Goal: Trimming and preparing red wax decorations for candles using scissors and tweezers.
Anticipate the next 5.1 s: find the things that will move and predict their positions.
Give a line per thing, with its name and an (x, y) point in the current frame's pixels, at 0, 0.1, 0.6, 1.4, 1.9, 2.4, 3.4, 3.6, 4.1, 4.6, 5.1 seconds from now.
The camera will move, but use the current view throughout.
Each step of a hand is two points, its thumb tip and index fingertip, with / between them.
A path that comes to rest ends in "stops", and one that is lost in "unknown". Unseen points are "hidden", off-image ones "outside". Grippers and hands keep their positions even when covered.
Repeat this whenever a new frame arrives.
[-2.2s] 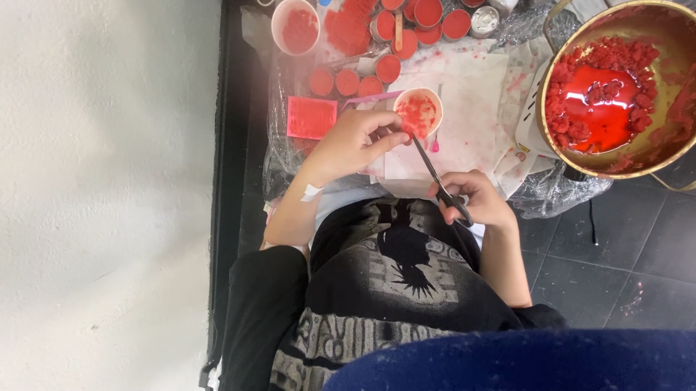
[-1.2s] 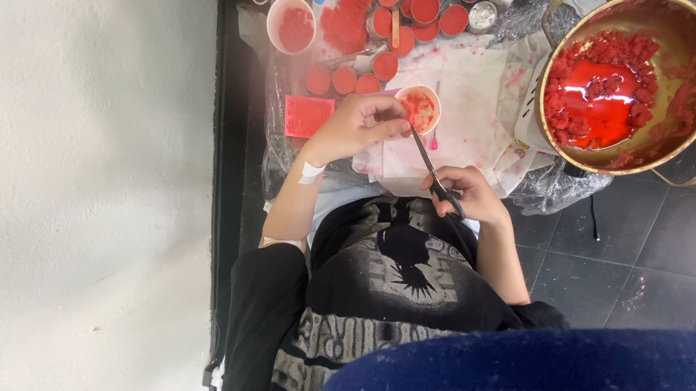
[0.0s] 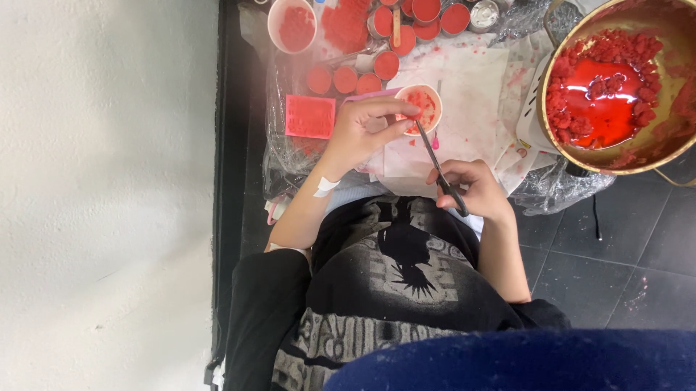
black-handled scissors: (442, 177) (441, 176) (442, 177) (438, 175) (446, 158) (449, 155) (449, 155) (448, 155) (449, 155) (455, 141) (460, 127)
molded red wax sheet: hidden hidden hidden hidden hidden hidden hidden hidden hidden (411, 104) (419, 127)
left hand: (407, 124)/(414, 109) (405, 125)/(414, 109) (404, 126)/(411, 112) (404, 126)/(410, 112) (314, 45)/(308, 35) (346, 72)/(343, 57) (412, 132)/(410, 123) (402, 126)/(405, 115) (405, 122)/(401, 111) (403, 109)/(403, 104) (419, 135)/(420, 117)
right hand: (438, 205)/(432, 182) (437, 205)/(432, 182) (435, 201)/(434, 183) (432, 202)/(431, 183) (444, 191)/(435, 170) (451, 186)/(437, 166) (451, 184)/(438, 165) (449, 184)/(436, 165) (451, 185)/(437, 166) (430, 168)/(427, 145) (428, 132)/(445, 115)

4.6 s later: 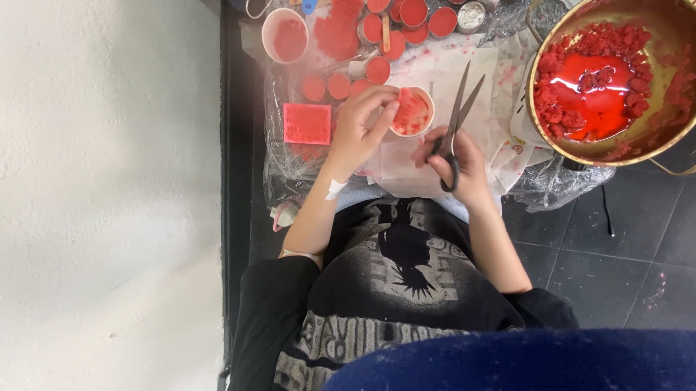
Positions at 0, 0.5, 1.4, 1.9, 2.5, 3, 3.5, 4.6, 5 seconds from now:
black-handled scissors: (451, 137) (455, 123) (439, 164) (436, 171) (436, 171) (438, 168) (438, 174) stops
molded red wax sheet: (406, 102) (414, 124) (402, 105) (402, 110) (402, 111) (402, 108) (402, 97) (414, 111) (415, 110)
left hand: (397, 107)/(398, 102) (414, 132)/(414, 115) (400, 110)/(405, 99) (397, 106)/(402, 97) (404, 114)/(409, 103) (405, 114)/(405, 88) (404, 106)/(399, 71) (413, 119)/(420, 84) (416, 127)/(428, 92)
right hand: (427, 164)/(424, 142) (425, 130)/(440, 111) (434, 192)/(428, 176) (428, 196)/(426, 184) (427, 196)/(426, 184) (426, 190)/(429, 180) (429, 198)/(431, 181) (433, 204)/(433, 190) (431, 206)/(431, 191)

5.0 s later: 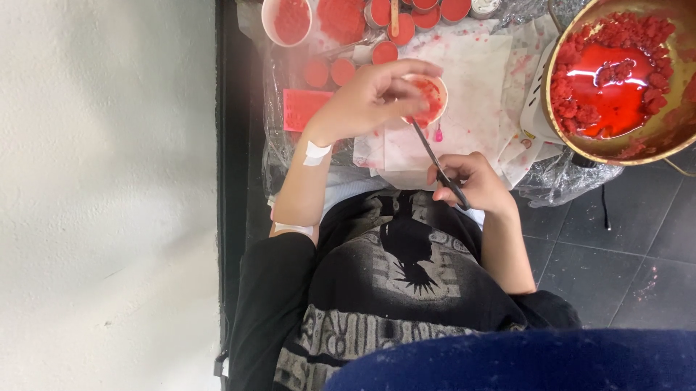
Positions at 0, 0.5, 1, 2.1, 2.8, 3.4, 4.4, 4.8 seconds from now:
black-handled scissors: (440, 172) (445, 169) (443, 169) (442, 165) stops
molded red wax sheet: (421, 100) (434, 104) (434, 102) hidden hidden hidden (408, 85) (419, 85)
left hand: (421, 118)/(434, 81) (414, 117)/(412, 98) (421, 123)/(414, 96) (410, 116)/(423, 100) (407, 106)/(409, 93) (289, 28)/(282, 12) (402, 92)/(402, 76) (408, 96)/(411, 87)
right hand: (433, 199)/(433, 183) (435, 195)/(438, 180) (431, 191)/(435, 176) (431, 191)/(437, 176) (428, 184)/(436, 171) (427, 180)/(437, 167) (427, 190)/(433, 168) (428, 188)/(433, 167)

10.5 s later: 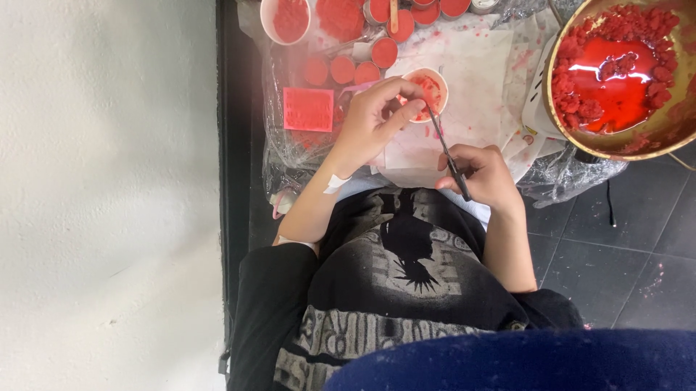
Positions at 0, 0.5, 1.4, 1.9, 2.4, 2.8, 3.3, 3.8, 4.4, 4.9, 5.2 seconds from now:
black-handled scissors: (449, 160) (448, 158) (447, 159) (449, 159) (450, 154) (453, 152) (450, 153) (449, 152) (465, 135) (466, 99) (472, 93)
molded red wax sheet: (424, 96) (432, 95) hidden hidden hidden hidden hidden (426, 94) (417, 115) (424, 111) (425, 107)
left hand: (422, 108)/(422, 98) (423, 111)/(429, 92) (417, 104)/(425, 94) (420, 105)/(426, 95) (409, 101)/(415, 91) (334, 54)/(329, 41) (412, 109)/(401, 69) (422, 117)/(428, 85) (417, 104)/(422, 101) (409, 125)/(418, 118) (423, 124)/(423, 110)
right hand: (437, 184)/(445, 171) (435, 184)/(442, 167) (435, 185)/(442, 168) (434, 181)/(444, 169) (431, 175)/(446, 159) (433, 173)/(448, 157) (430, 173)/(443, 158) (429, 174)/(443, 158) (432, 162)/(443, 142) (430, 113)/(451, 91) (428, 109)/(450, 93)

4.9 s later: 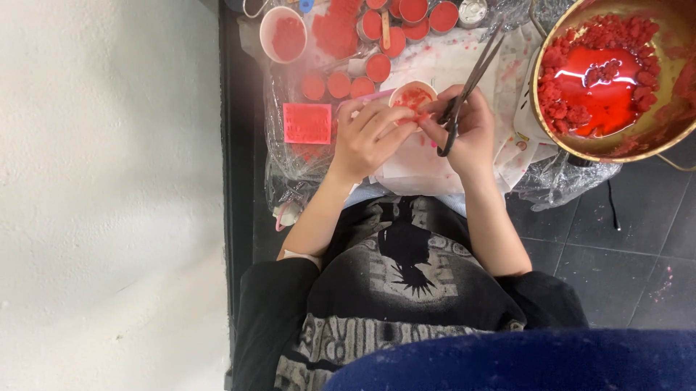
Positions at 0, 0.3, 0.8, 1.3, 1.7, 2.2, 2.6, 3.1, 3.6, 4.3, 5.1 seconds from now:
black-handled scissors: (459, 103) (464, 98) (466, 102) (478, 108) (480, 102) (481, 103) (484, 109) (503, 124) (519, 130) (511, 131) (501, 130)
white paper cup with wax trimmings: (413, 104) (413, 104) (413, 104) (413, 104) (413, 104) (413, 104) (413, 104) (413, 104) (430, 108) (426, 102) (426, 102)
molded red wax sheet: (419, 116) (419, 112) (414, 112) (422, 107) (420, 108) (420, 106) (422, 100) (446, 113) (470, 113) (462, 118) (454, 121)
left hand: (404, 130)/(413, 123) (417, 128)/(416, 115) (412, 125)/(407, 119) (411, 116)/(415, 118) (409, 119)/(417, 113) (412, 120)/(415, 108) (405, 105)/(405, 96) (429, 122)/(428, 114) (425, 121)/(428, 107) (431, 141)/(424, 136) (365, 134)/(361, 127)
right hand: (425, 118)/(444, 96) (423, 114)/(444, 98) (423, 117)/(447, 98) (426, 116)/(456, 101) (432, 112)/(462, 95) (431, 114)/(459, 97) (467, 141)/(455, 106) (448, 127)/(482, 111) (468, 123)/(506, 118) (460, 129)/(497, 118) (452, 131)/(486, 118)

